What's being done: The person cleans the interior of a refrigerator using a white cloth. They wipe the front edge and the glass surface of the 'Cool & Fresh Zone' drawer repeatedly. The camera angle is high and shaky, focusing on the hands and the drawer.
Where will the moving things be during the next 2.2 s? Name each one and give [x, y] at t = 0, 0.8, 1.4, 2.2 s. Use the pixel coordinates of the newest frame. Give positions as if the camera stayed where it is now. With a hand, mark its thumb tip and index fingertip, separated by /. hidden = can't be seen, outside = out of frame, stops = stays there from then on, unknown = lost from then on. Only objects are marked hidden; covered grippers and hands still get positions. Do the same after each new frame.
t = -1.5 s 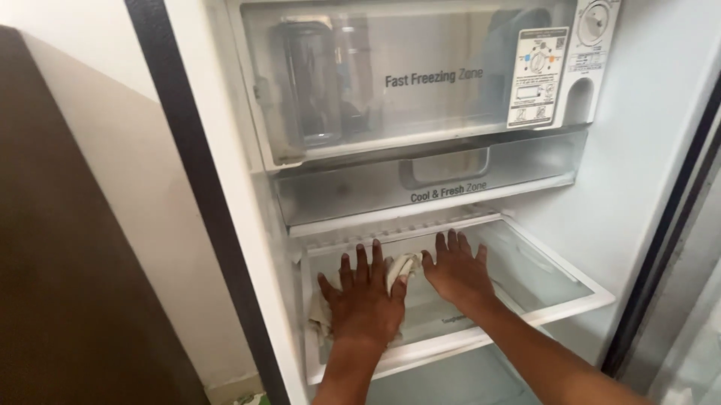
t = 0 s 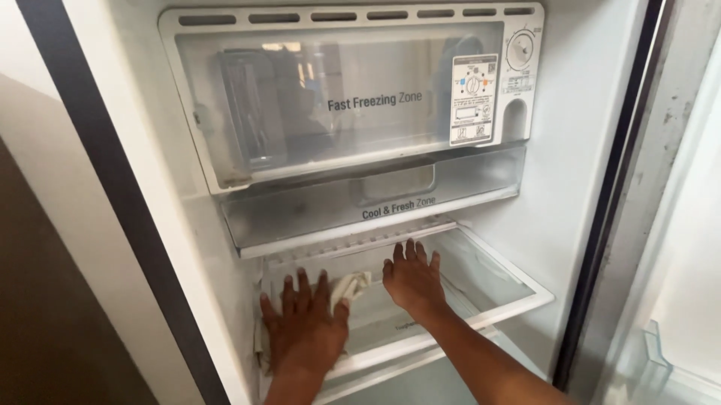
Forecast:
white cloth: [318, 311] [291, 278] [295, 273] [299, 296]
left hand: [345, 300]/[327, 272] [322, 262]/[299, 249] [320, 260]/[300, 243] [332, 289]/[309, 263]
right hand: [389, 262]/[401, 245] [377, 273]/[396, 252] [380, 268]/[393, 261] [378, 277]/[389, 255]

